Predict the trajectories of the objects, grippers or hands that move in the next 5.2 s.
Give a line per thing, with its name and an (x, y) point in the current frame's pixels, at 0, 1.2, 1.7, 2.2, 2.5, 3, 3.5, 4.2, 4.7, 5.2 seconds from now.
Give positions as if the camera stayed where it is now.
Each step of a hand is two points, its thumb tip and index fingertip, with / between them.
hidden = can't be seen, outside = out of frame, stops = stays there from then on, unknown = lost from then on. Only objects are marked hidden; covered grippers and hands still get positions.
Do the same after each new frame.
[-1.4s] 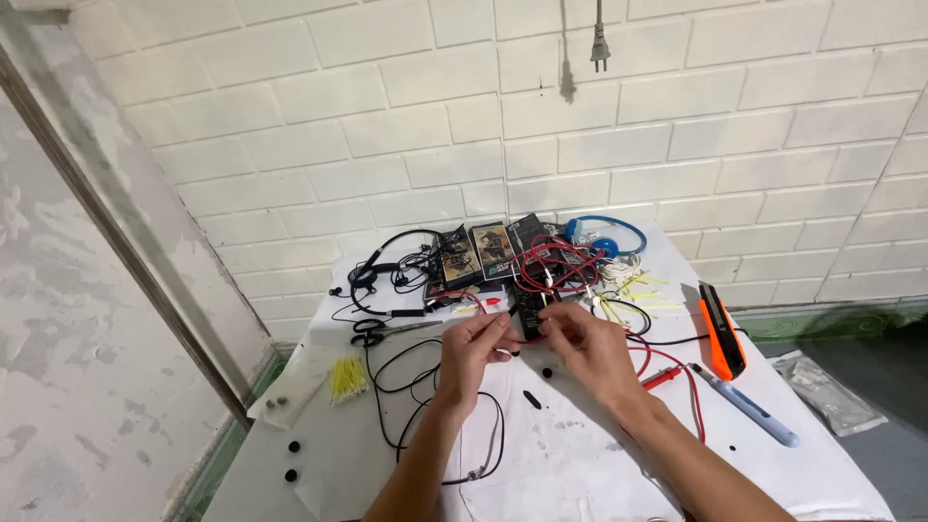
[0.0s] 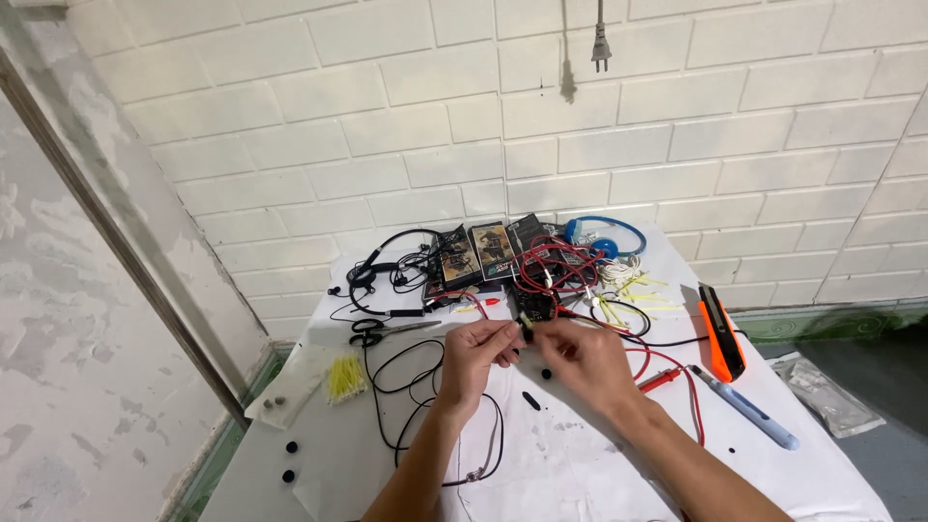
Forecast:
yellow cotton swab: (526, 322) (523, 336) (560, 309) (570, 310) (536, 343) (537, 368) (546, 344) (550, 341) (551, 331) (549, 324)
small black plastic casing piece: (526, 334) (523, 320) (529, 361) (525, 383) (523, 386) (523, 386) (523, 386) (522, 384) (526, 352) (530, 336)
left hand: (516, 325)/(518, 326) (517, 327)/(520, 328) (519, 367)/(522, 359) (517, 385)/(522, 379) (523, 405)/(529, 387) (525, 409)/(524, 396) (528, 400)/(522, 397) (519, 399)/(520, 386) (524, 353)/(522, 345) (529, 356)/(533, 326)
right hand: (539, 341)/(531, 330) (532, 349)/(524, 338) (568, 319)/(561, 304) (583, 294)/(572, 287) (537, 358)/(530, 348) (537, 382)/(532, 375) (548, 349)/(542, 338) (548, 344)/(545, 334) (550, 327)/(553, 320) (546, 324)/(547, 314)

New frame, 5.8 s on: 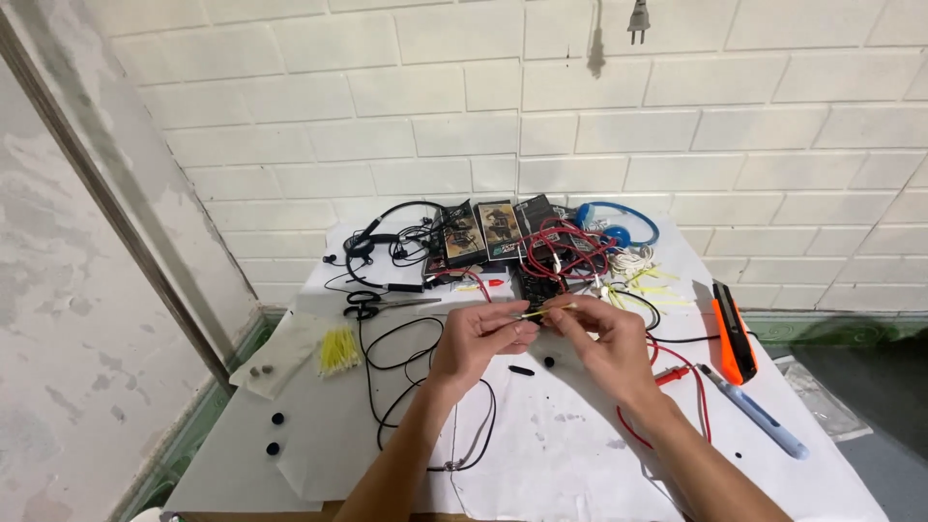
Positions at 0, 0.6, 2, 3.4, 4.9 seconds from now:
yellow cotton swab: (547, 309) (545, 322) (542, 321) (550, 322) (547, 330)
small black plastic casing piece: (531, 318) (526, 316) (529, 334) stops
left hand: (522, 328)/(527, 305) (521, 326)/(524, 302) (540, 359)/(527, 318) (532, 354)/(530, 321) (527, 351)/(527, 316)
right hand: (551, 313)/(546, 300) (545, 321)/(534, 314) (547, 318)/(538, 310) (553, 321)/(548, 311) (549, 332)/(534, 322)

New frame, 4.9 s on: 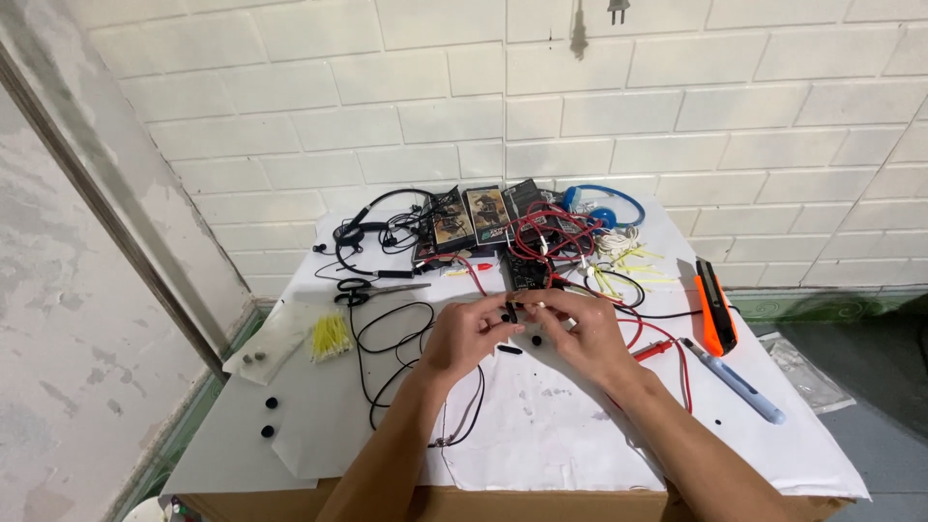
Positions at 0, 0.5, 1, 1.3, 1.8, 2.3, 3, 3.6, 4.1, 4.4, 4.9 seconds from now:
right hand: (533, 307)/(519, 297) (531, 306)/(522, 296) (534, 301)/(523, 290) (538, 304)/(527, 289) (531, 307)/(524, 294) (542, 289)/(534, 280) (524, 299)/(521, 291) (534, 296)/(539, 293) (533, 295)/(533, 291) (532, 303)/(523, 297) (539, 295)/(531, 288)

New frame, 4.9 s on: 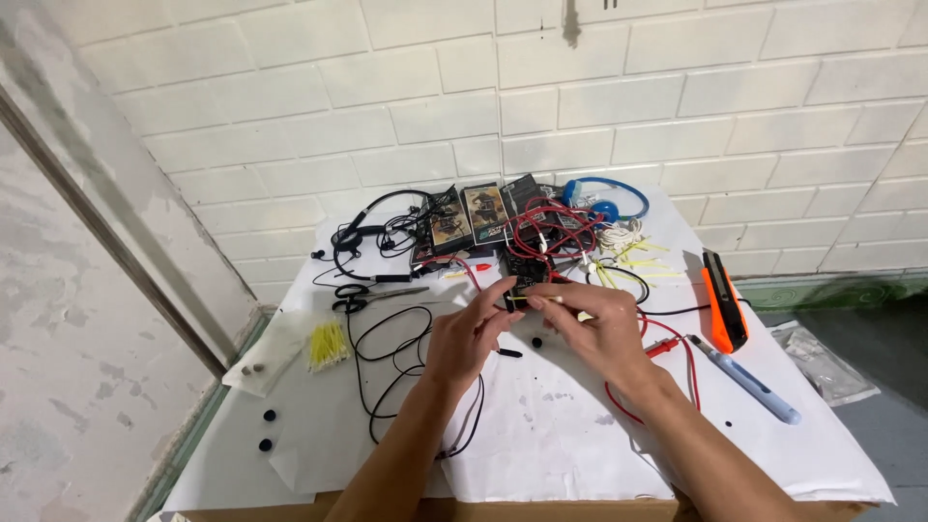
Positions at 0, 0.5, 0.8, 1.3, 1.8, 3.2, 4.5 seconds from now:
left hand: (507, 313)/(510, 280) (507, 310)/(511, 281) (511, 314)/(509, 285) (522, 322)/(521, 295) (519, 322)/(520, 292) (515, 319)/(506, 261) (505, 300)/(506, 289)

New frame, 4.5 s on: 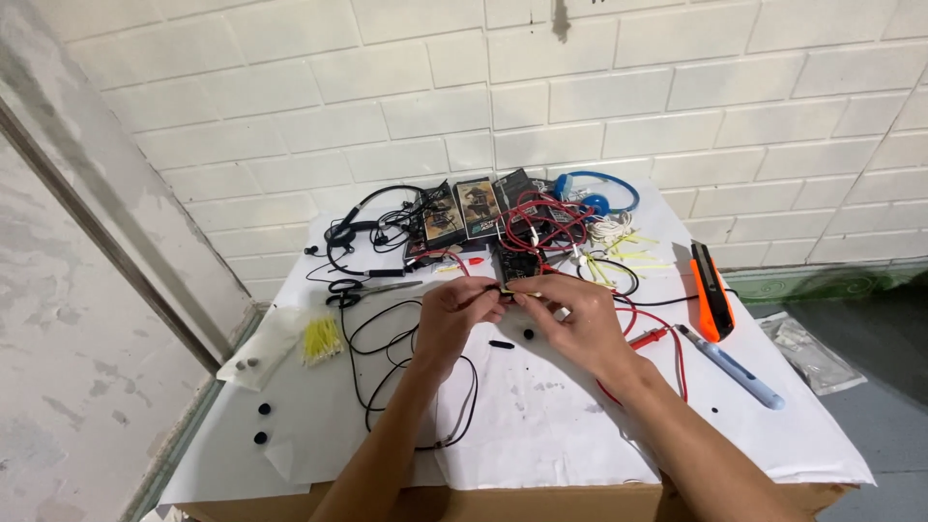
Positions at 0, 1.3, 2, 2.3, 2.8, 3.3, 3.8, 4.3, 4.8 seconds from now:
yellow cotton swab: (522, 293) (520, 300) (525, 285) (517, 326) (532, 375) stops
small black plastic casing piece: (496, 289) (498, 302) (494, 296) hidden hidden hidden hidden hidden (489, 348)
left hand: (498, 294)/(499, 283) (488, 292)/(489, 305) (474, 283)/(479, 295) (417, 257)/(427, 272) (460, 290)/(464, 283) (415, 268)/(420, 265) (516, 425)/(531, 403) unknown
right hand: (520, 297)/(508, 289) (519, 305)/(507, 296) (523, 299)/(514, 287) (519, 344)/(510, 326) (504, 355)/(501, 336) (509, 321)/(505, 313) (517, 305)/(507, 281) (525, 314)/(511, 296) (508, 340)/(503, 330)

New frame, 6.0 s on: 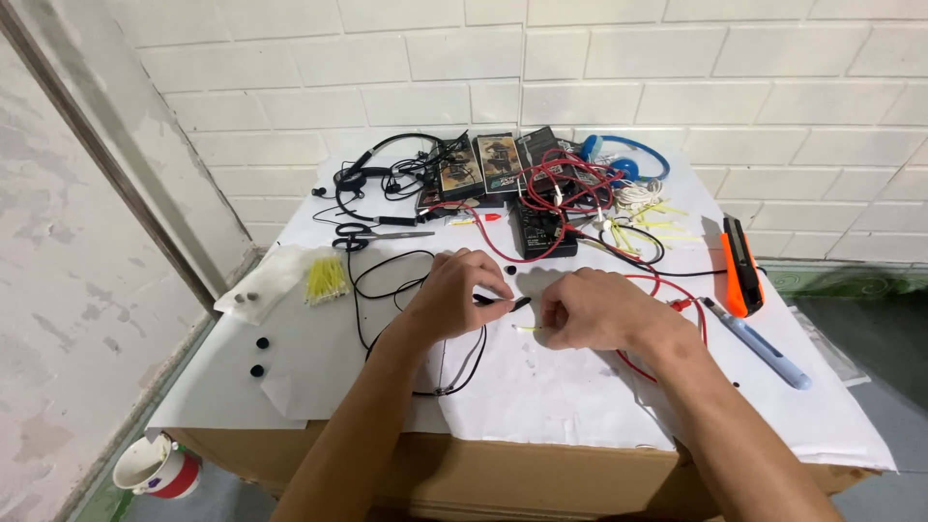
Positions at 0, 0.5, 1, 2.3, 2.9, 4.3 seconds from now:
yellow cotton swab: (534, 329) (542, 289) (535, 308) (530, 312) (530, 324) (691, 200)
left hand: (509, 308)/(508, 300) (513, 322)/(512, 310) (510, 325)/(517, 303) (514, 330)/(522, 306) (512, 332)/(513, 309) (481, 308)/(484, 304)
right hand: (545, 342)/(550, 333) (554, 309)/(550, 297) (549, 322)/(537, 310) (544, 310)/(530, 313) (539, 315)/(529, 319) (689, 203)/(683, 200)

